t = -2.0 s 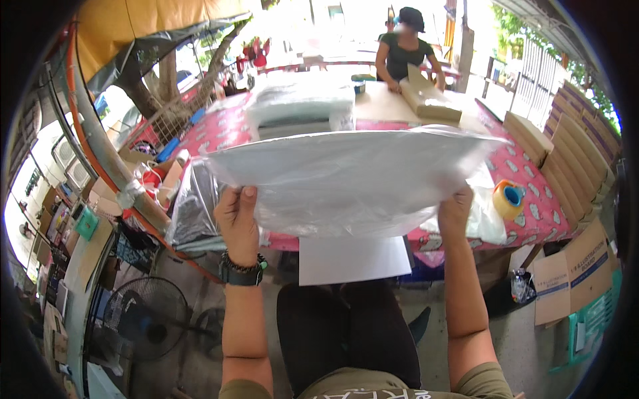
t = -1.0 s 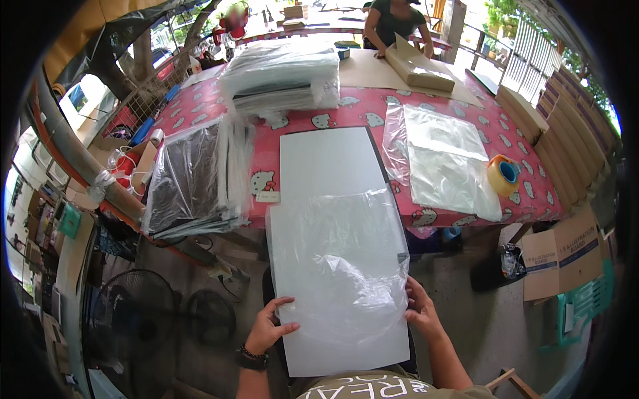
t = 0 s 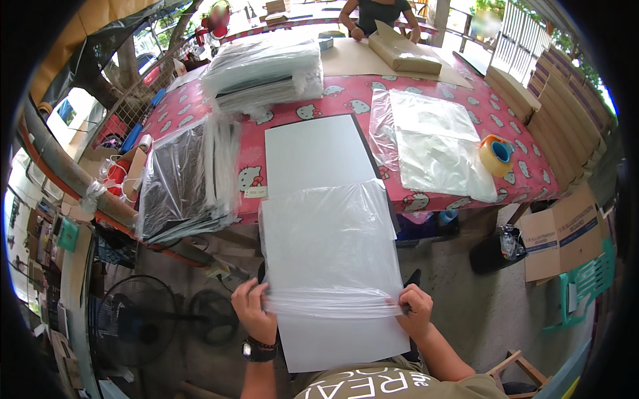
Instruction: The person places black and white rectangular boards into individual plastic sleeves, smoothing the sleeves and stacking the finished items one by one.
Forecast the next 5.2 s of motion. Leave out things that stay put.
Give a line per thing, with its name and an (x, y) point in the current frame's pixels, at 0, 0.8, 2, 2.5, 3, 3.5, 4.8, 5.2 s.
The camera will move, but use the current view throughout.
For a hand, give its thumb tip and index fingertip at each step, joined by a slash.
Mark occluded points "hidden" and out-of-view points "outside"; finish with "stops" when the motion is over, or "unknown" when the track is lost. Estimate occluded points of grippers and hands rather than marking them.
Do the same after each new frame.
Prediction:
black and white board: (334, 277) (331, 276) (233, 177) (176, 184) (177, 178) stops
clear plastic sleeve: (332, 251) (333, 270) (234, 168) (177, 181) (178, 176) stops
clear plastic sleeve: hidden hidden hidden hidden hidden (446, 155) (431, 295) (427, 306)
left hand: (268, 300)/(268, 288) (274, 342)/(274, 331) (205, 249)/(201, 240) (178, 223)/(177, 237) (244, 252)/(232, 251) (285, 260)/(274, 249) (371, 310)/(370, 277) (376, 315)/(375, 311)
right hand: (393, 300)/(403, 304) (418, 304)/(416, 290) (323, 324)/(314, 310) (357, 315)/(354, 305) (377, 276)/(375, 269) (426, 186)/(430, 180) (358, 304)/(354, 296) (479, 171)/(482, 164)

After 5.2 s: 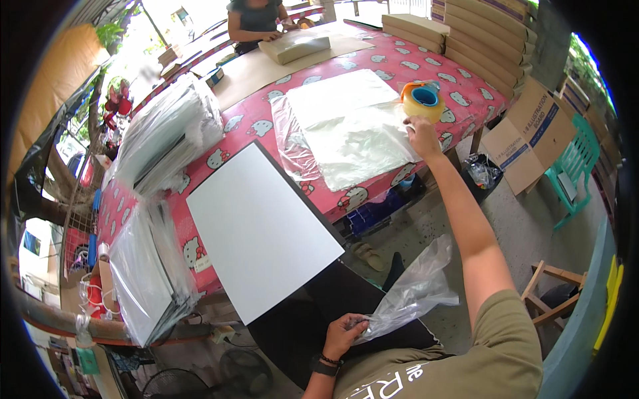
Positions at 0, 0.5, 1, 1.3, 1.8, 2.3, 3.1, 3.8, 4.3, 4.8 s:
clear plastic sleeve: (414, 291) (403, 315) (405, 315) (413, 313) (414, 313) (407, 315) (353, 318) (333, 298) (340, 329) (338, 339)
left hand: (367, 323)/(365, 319) (362, 324)/(361, 320) (356, 319)/(358, 319) (357, 318)/(360, 317) (358, 317)/(360, 316) (359, 319)/(362, 317) (318, 317)/(325, 315) (294, 335)/(292, 328) (309, 338)/(308, 329) (318, 335)/(323, 334)
right hand: (405, 131)/(405, 122) (406, 134)/(416, 113) (425, 117)/(430, 103) (430, 109)/(426, 97) (430, 110)/(425, 99) (430, 111)/(429, 98) (337, 245)/(336, 239) (414, 215)/(394, 191) (335, 319)/(321, 296) (321, 311)/(335, 312)

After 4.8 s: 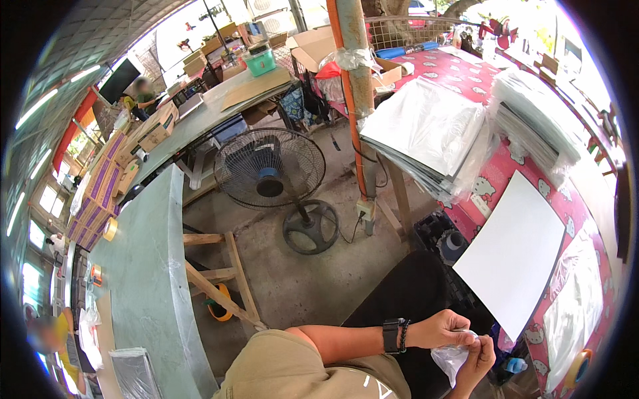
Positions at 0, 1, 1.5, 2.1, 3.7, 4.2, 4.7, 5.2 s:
black and white board: (511, 253) (511, 253) (511, 253) (511, 253) (511, 253) (509, 256) (492, 273) (518, 259)
clear plastic sleeve: (451, 357) (464, 356) (459, 344) (457, 335) (466, 354) (451, 307) (436, 322) (524, 256)
left hand: (467, 343)/(459, 344) (463, 326)/(464, 326) (457, 310)/(455, 318) (440, 309)/(437, 315) (416, 293)/(428, 307) (437, 266)/(443, 249) (421, 271)/(423, 266) (492, 187)/(493, 171)
right hand: (476, 337)/(473, 347) (472, 330)/(474, 330) (469, 328)/(467, 329) (509, 360)/(497, 363) (531, 377)/(528, 354) (505, 343)/(511, 335) (496, 352)/(495, 353) (580, 339)/(588, 323)

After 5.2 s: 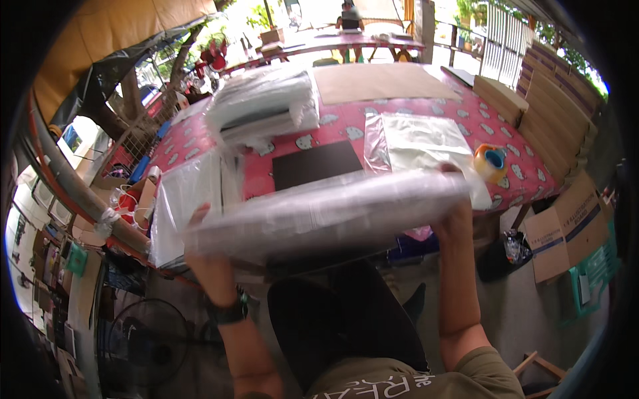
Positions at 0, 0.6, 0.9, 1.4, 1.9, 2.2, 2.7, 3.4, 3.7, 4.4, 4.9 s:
black and white board: (324, 217) (306, 132) (317, 187) (343, 279) (341, 282) (346, 282) (201, 200) (188, 207) stops
clear plastic sleeve: (327, 209) (306, 132) (318, 185) (343, 277) (341, 280) (346, 280) (203, 196) (189, 204) (185, 207) stops
clear plastic sleeve: hidden hidden hidden hidden hidden hidden hidden hidden hidden (440, 170) (410, 256)
left hand: (226, 226)/(220, 213) (259, 195)/(260, 206) (273, 272)/(269, 281) (296, 348)/(297, 346) (299, 362)/(297, 352) (313, 343)/(309, 332) (176, 251)/(170, 239) (238, 222)/(230, 215) (217, 235)/(213, 229) (288, 301)/(284, 294) (374, 315)/(359, 269)
right hand: (442, 184)/(435, 168) (377, 172)/(378, 175) (402, 234)/(404, 240) (421, 322)/(417, 313) (426, 328)/(422, 323) (404, 331)/(404, 313) (315, 288)/(303, 264) (383, 293)/(378, 286) (413, 227)/(413, 230) (443, 177)/(440, 180) (350, 296)/(350, 293)

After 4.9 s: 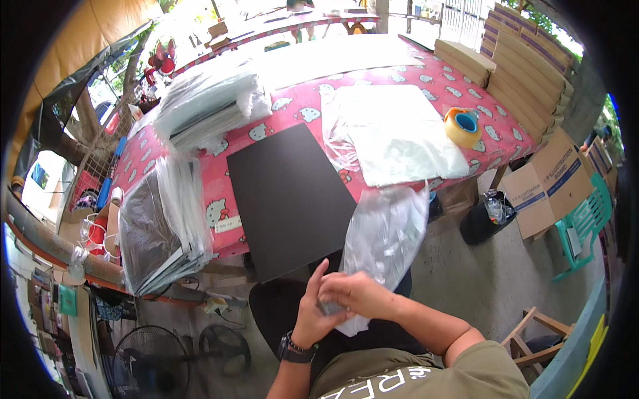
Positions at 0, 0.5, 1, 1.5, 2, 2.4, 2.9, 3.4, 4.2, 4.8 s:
black and white board: (290, 201) (290, 201) (290, 201) (290, 201) (290, 201) (290, 201) (290, 201) (296, 200) (308, 240) (311, 252)
clear plastic sleeve: (384, 244) (360, 277) (357, 271) (346, 308) (332, 325) (334, 297) (317, 309) (319, 268) (336, 311) (326, 298)
left hand: (356, 313)/(331, 266) (328, 279)/(329, 274) (309, 283)/(322, 289) (310, 317)/(285, 290) (209, 311)/(211, 292) (252, 347)/(272, 331) (242, 335)/(259, 324) (263, 286)/(252, 273) (278, 327)/(273, 327) (216, 299)/(201, 271)
right hand: (326, 297)/(326, 294) (337, 276)/(339, 276) (337, 274)/(338, 278) (336, 292)/(338, 297) (393, 340)/(379, 346) (421, 246)/(389, 244) (422, 285)/(397, 298) (378, 245)/(375, 224) (395, 283)/(397, 283) (408, 233)/(404, 211)

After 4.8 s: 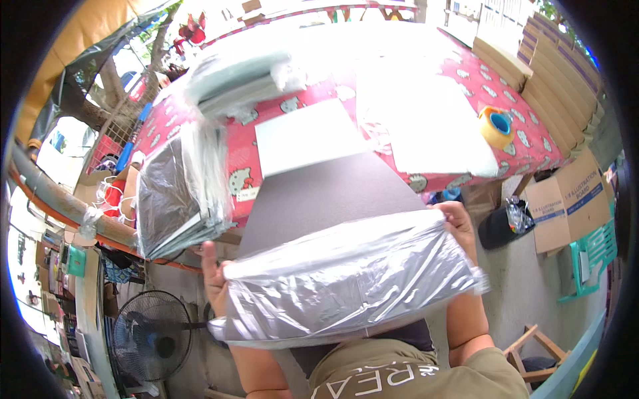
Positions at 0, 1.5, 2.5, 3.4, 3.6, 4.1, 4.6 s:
black and white board: (334, 229) (346, 257) (304, 226) (163, 189) (169, 189) stops
clear plastic sleeve: (344, 279) (346, 253) (295, 229) (163, 186) (172, 187) stops
clear plastic sleeve: hidden hidden hidden hidden hidden (434, 129) (403, 290)
left hand: (228, 269)/(216, 238) (309, 344)/(309, 345) (324, 278)/(322, 267) (184, 218)/(173, 243) (184, 232)/(172, 254) (292, 269)/(282, 261) (332, 293)/(321, 268)
right hand: (435, 222)/(433, 199) (422, 316)/(419, 309) (349, 311)/(353, 319) (356, 312)/(356, 311) (390, 231)/(389, 228) (420, 145)/(421, 149) (360, 309)/(360, 306)

